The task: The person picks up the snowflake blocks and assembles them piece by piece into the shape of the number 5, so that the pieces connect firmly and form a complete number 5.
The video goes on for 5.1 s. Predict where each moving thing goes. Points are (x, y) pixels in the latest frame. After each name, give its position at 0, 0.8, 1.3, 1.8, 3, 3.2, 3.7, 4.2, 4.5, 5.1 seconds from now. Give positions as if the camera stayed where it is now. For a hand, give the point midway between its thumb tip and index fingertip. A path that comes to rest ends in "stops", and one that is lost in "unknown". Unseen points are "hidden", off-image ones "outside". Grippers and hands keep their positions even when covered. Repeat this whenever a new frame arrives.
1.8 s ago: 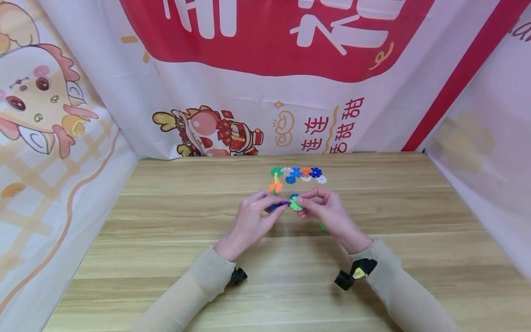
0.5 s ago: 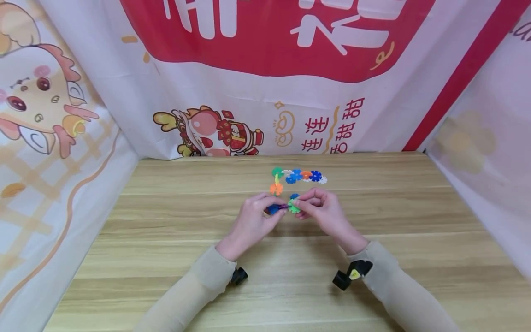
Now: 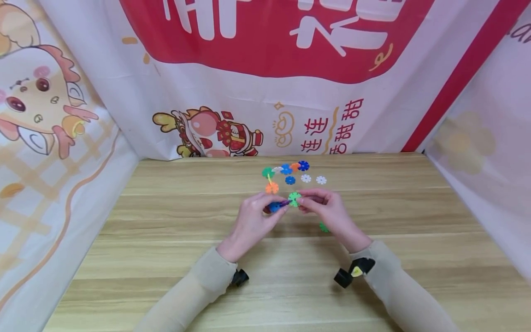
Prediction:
multicolored snowflake block assembly: (272, 188) (273, 198) (270, 209) (267, 210) (271, 216) (274, 217) (281, 227) (268, 224) (268, 223) (263, 233)
light green snowflake block: (295, 199) (297, 200) (292, 204) (280, 193) (278, 195) (280, 195) (285, 199) (281, 198) (284, 202) (285, 210)
green snowflake block: (324, 227) (324, 227) (324, 227) (324, 227) (322, 224) (314, 214) (297, 204) (299, 198) (294, 199) (292, 204)
left hand: (283, 205) (279, 202) (285, 204) (272, 196) (273, 196) (275, 198) (278, 204) (277, 198) (280, 201) (281, 209)
right hand: (294, 194) (296, 194) (290, 197) (306, 203) (316, 223) (309, 212) (295, 203) (296, 199) (294, 198) (293, 206)

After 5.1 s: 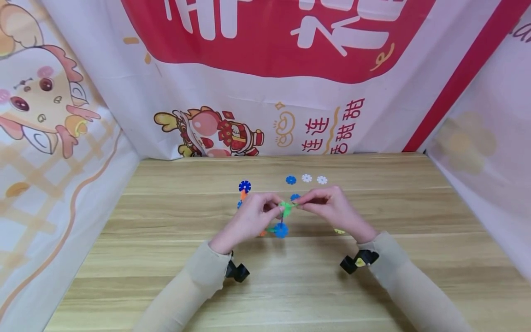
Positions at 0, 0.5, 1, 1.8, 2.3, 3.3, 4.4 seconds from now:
right hand: (293, 205) (295, 210) (296, 204) (294, 196) (291, 199) (301, 190) (296, 194)

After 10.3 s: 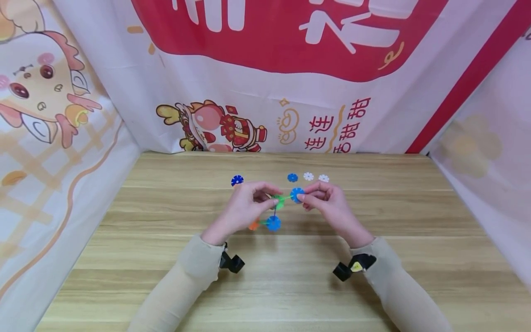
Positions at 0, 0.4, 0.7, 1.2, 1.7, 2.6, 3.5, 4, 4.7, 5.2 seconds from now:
multicolored snowflake block assembly: (254, 226) (256, 227) (259, 228) (259, 227) (257, 228) (271, 240) (269, 242) (266, 243) (267, 245) (268, 249)
light green snowflake block: (278, 202) (281, 205) (277, 200) (274, 201) (276, 201) (276, 208) (275, 209) (274, 211) (274, 212) (275, 215)
blue snowflake block: (297, 195) (297, 194) (297, 193) (295, 197) (296, 195) (285, 188) (284, 190) (284, 192) (285, 193) (286, 198)
orange snowflake block: hidden hidden hidden hidden hidden (309, 198) (297, 187) (297, 191) (297, 191) (297, 196)

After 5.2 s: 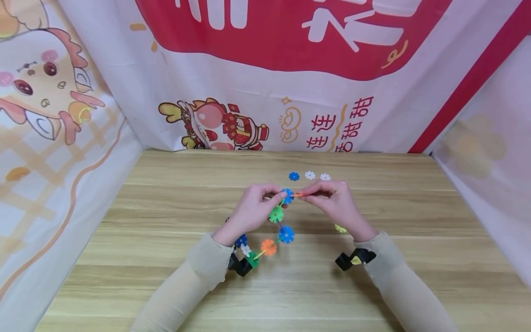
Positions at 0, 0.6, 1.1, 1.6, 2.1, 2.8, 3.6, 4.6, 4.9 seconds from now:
multicolored snowflake block assembly: (269, 247) (277, 243) (282, 242) (282, 245) (282, 244) (286, 246) (311, 237) (303, 236) (301, 238)
light green snowflake block: (276, 214) (280, 210) (279, 211) (280, 213) (279, 213) (282, 214) (293, 215) (284, 214) (281, 214)
blue snowflake block: (287, 196) (288, 191) (284, 190) (286, 192) (286, 192) (287, 194) (286, 196) (276, 198) (275, 198)
orange snowflake block: (299, 195) (299, 188) (293, 185) (295, 187) (295, 188) (294, 189) (292, 187) (281, 188) (280, 188)
orange snowflake block: hidden hidden (331, 203) (317, 184) (308, 181) (304, 184) (296, 178) (285, 179) (284, 179)
left hand: (283, 195) (284, 191) (282, 191) (283, 193) (283, 193) (284, 194) (284, 183) (279, 178) (278, 178)
right hand: (297, 195) (312, 189) (328, 203) (314, 181) (308, 179) (304, 184) (296, 173) (338, 226) (338, 226)

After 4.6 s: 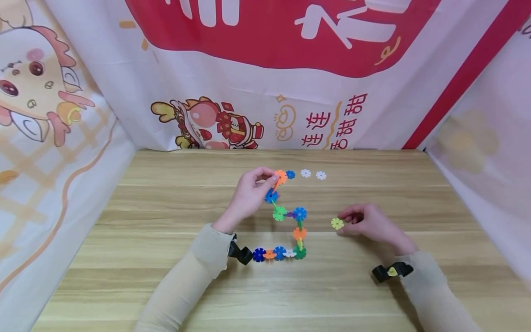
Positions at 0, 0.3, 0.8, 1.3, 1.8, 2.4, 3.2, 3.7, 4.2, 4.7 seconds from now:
multicolored snowflake block assembly: (300, 234) (297, 236) (295, 238) (296, 238) (292, 241) (292, 243) (288, 241) stops
light green snowflake block: (280, 213) (277, 213) (276, 215) (277, 216) (274, 217) (275, 218) (271, 217) stops
yellow snowflake block: (337, 223) (337, 223) (316, 197) (298, 178) (293, 178) (293, 179) (287, 177) stops
white snowflake block: (321, 175) (321, 175) (321, 175) hidden hidden hidden hidden (320, 173) (312, 175) (299, 175)
right hand: (334, 223) (334, 223) (312, 198) (296, 179) (294, 179) (293, 180) (301, 167) (316, 174) (310, 172) (299, 173)

